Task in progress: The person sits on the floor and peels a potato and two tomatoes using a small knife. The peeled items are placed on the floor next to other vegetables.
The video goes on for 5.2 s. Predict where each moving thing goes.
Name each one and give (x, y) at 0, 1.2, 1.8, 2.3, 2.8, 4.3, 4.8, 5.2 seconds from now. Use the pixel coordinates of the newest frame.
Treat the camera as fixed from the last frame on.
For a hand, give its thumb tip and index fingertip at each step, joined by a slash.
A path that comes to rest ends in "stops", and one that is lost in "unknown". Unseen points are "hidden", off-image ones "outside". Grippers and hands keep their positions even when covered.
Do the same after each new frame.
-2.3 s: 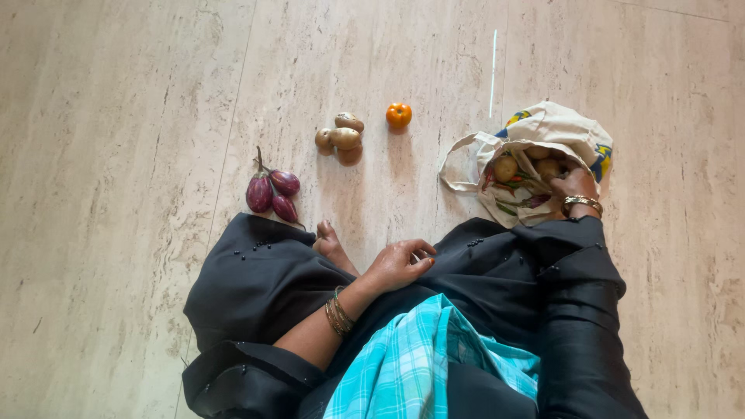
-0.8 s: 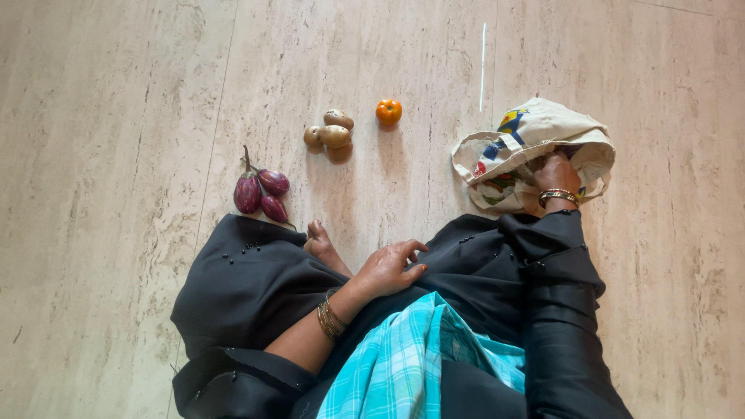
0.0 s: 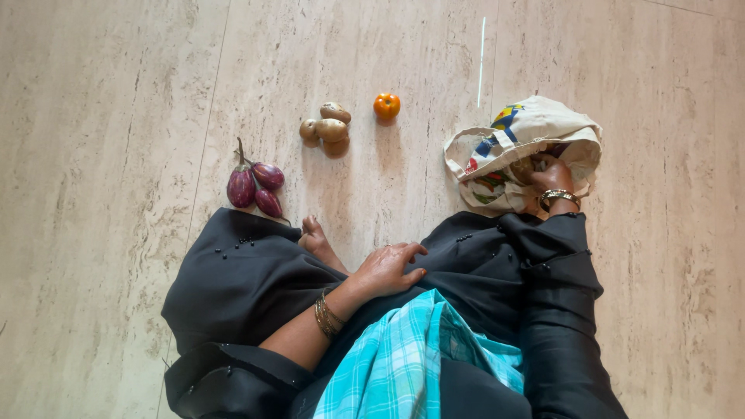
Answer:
light brown potato: hidden hidden hidden hidden (416, 200) (385, 214) (352, 200) (385, 214)
small grey knife: hidden hidden hidden hidden hidden (404, 204) (384, 215) (401, 201)
left hand: (422, 272)/(425, 253) (421, 273)/(423, 253) (421, 274)/(423, 255) (422, 270)/(424, 250) (386, 208)/(398, 205) (403, 216)/(384, 199) (361, 194)/(353, 182) (397, 211)/(390, 201)
right hand: (524, 169)/(532, 154) (555, 149)/(561, 140) (525, 150)/(536, 150) (538, 147)/(560, 146) (408, 211)/(419, 188) (402, 208)/(393, 197) (384, 216)/(372, 201) (398, 202)/(394, 184)

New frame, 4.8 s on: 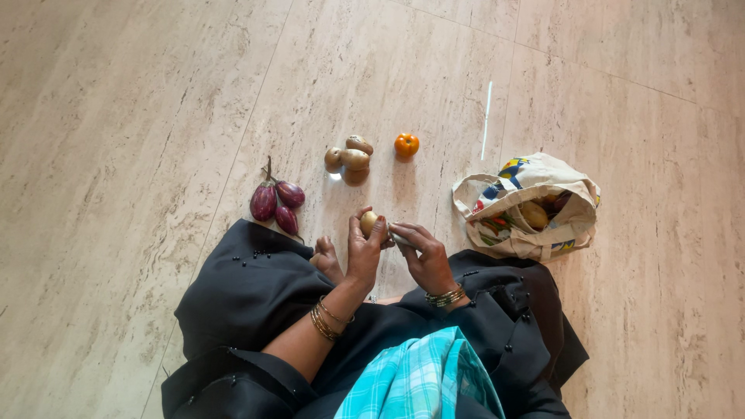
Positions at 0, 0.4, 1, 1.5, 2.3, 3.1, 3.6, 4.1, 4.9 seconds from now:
light brown potato: (370, 223) (398, 241) (392, 236) (389, 233) (393, 232) (393, 236) (395, 237) (381, 227) (381, 227)
small grey knife: (402, 240) (417, 229) (415, 230) (419, 226) (420, 227) (416, 230) (412, 231) (417, 227) (417, 228)
left hand: (381, 218)/(372, 207) (410, 239)/(404, 229) (401, 231)/(396, 229) (383, 220)/(388, 217) (409, 236)/(395, 216) (406, 232)/(401, 226) (410, 236)/(400, 227) (385, 222)/(382, 211) (387, 222)/(380, 208)
right hand: (401, 241)/(392, 225) (414, 230)/(412, 212) (409, 234)/(405, 219) (414, 230)/(412, 216) (415, 231)/(412, 215) (412, 232)/(407, 218) (412, 235)/(404, 221) (413, 230)/(410, 216) (410, 231)/(410, 217)

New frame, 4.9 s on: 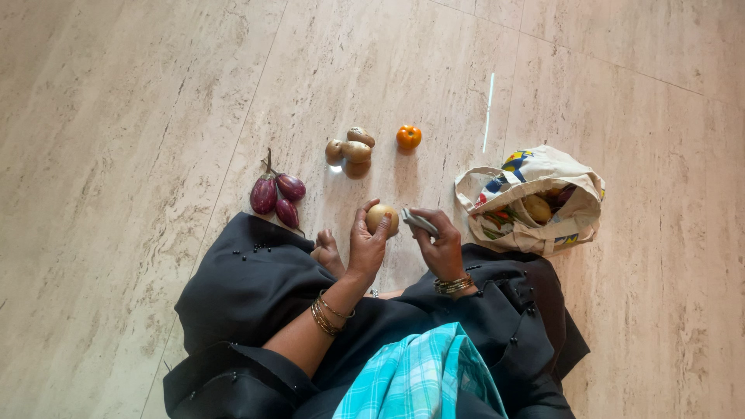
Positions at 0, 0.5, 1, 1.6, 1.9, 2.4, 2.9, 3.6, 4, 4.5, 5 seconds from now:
light brown potato: (382, 220) (384, 220) (395, 230) (390, 226) (380, 219) (394, 229) (381, 220) (396, 231) (388, 224) (374, 216) (389, 223)
small grey knife: (419, 221) (414, 227) (416, 224) (418, 222) (407, 232) (418, 223) (412, 228) (417, 227) (417, 231) (407, 228) (415, 229)
left hand: (389, 216)/(381, 201) (383, 213)/(381, 201) (412, 233)/(399, 216) (392, 217)/(398, 215) (379, 211)/(384, 204) (397, 219)/(398, 219) (377, 212)/(378, 203) (414, 235)/(397, 219) (406, 221)/(387, 210) (374, 206)/(373, 208) (392, 216)/(393, 210)
right hand: (412, 225)/(412, 210) (406, 229)/(402, 214) (412, 229)/(407, 211) (411, 226)/(409, 209) (403, 234)/(398, 219) (415, 227)/(408, 209) (408, 228)/(403, 213) stops

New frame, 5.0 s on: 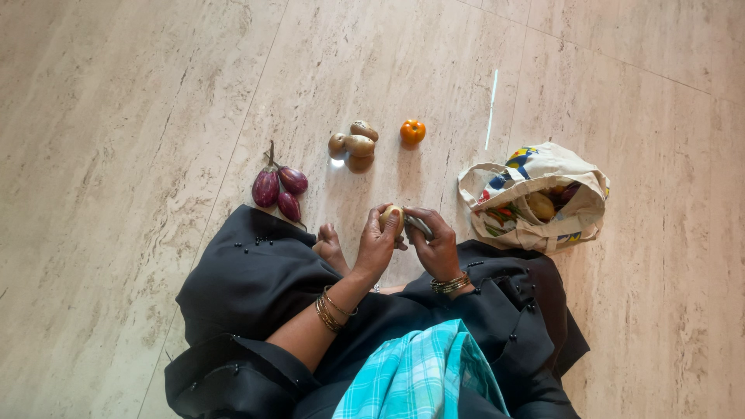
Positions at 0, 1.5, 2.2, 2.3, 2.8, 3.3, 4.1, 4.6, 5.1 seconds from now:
left hand: (394, 212)/(395, 206) (387, 207)/(388, 203) (391, 212)/(396, 204) (394, 213)/(398, 204) (410, 223)/(387, 211) (404, 216)/(403, 215) (402, 214)/(395, 208) (389, 207)/(392, 214) (394, 211)/(395, 212)

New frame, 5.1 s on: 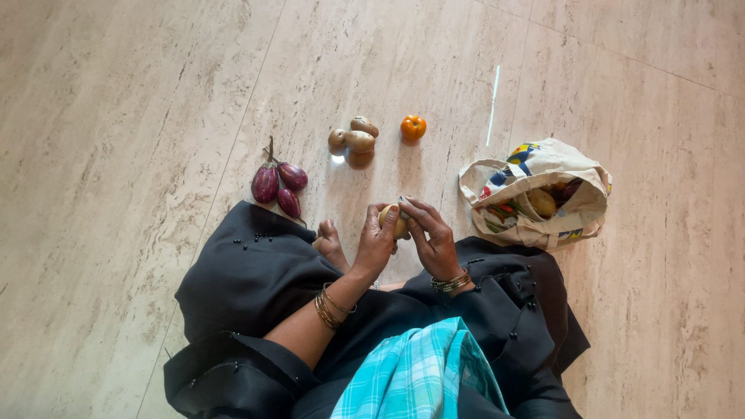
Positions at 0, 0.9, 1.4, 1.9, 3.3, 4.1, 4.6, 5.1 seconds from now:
left hand: (393, 209)/(394, 210) (392, 208)/(400, 216) (389, 209)/(392, 204) (386, 207)/(395, 206) (391, 208)/(395, 206) (387, 205)/(396, 213) (375, 204)/(391, 206) (384, 205)/(382, 196)
right hand: (409, 221)/(402, 204) (414, 216)/(408, 201) (412, 219)/(405, 207) (413, 219)/(406, 208) (407, 222)/(400, 210) (412, 218)/(405, 205) (403, 223)/(397, 209) (389, 227)/(391, 201)

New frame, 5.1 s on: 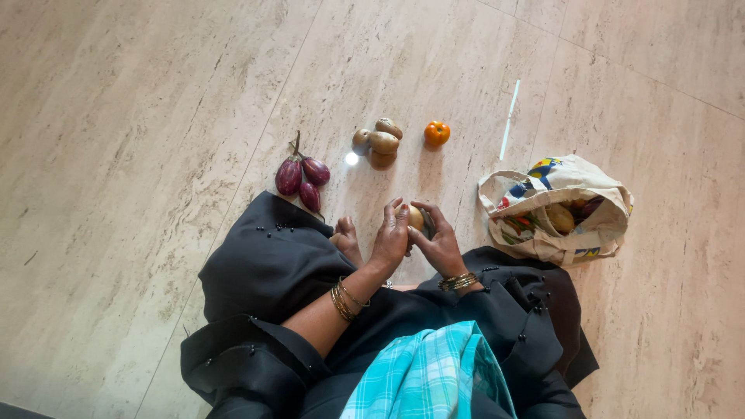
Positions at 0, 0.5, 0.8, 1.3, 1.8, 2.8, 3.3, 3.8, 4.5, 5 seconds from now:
cream printed cloth bag: (559, 211) (559, 211) (559, 211) (559, 211) (559, 211) (561, 221) (555, 229) (550, 218) stops
light brown potato: (412, 219) (409, 176) (411, 146) (401, 154) stops
small grey knife: (426, 218) (427, 174) (421, 153) (417, 160) (449, 151) (577, 230) (569, 228) (573, 220) hidden hidden
left hand: (404, 207)/(402, 199) (414, 210)/(406, 192) (423, 215)/(418, 200) (442, 238)/(420, 203) (474, 313)/(484, 304) unknown
right hand: (407, 229)/(411, 204) (411, 176)/(415, 164) (411, 158)/(420, 141) (413, 164)/(417, 146) (449, 151)/(455, 132) (579, 222)/(576, 215) (568, 231)/(564, 219) (578, 215)/(574, 208) (549, 215)/(555, 217) (577, 217)/(580, 201)

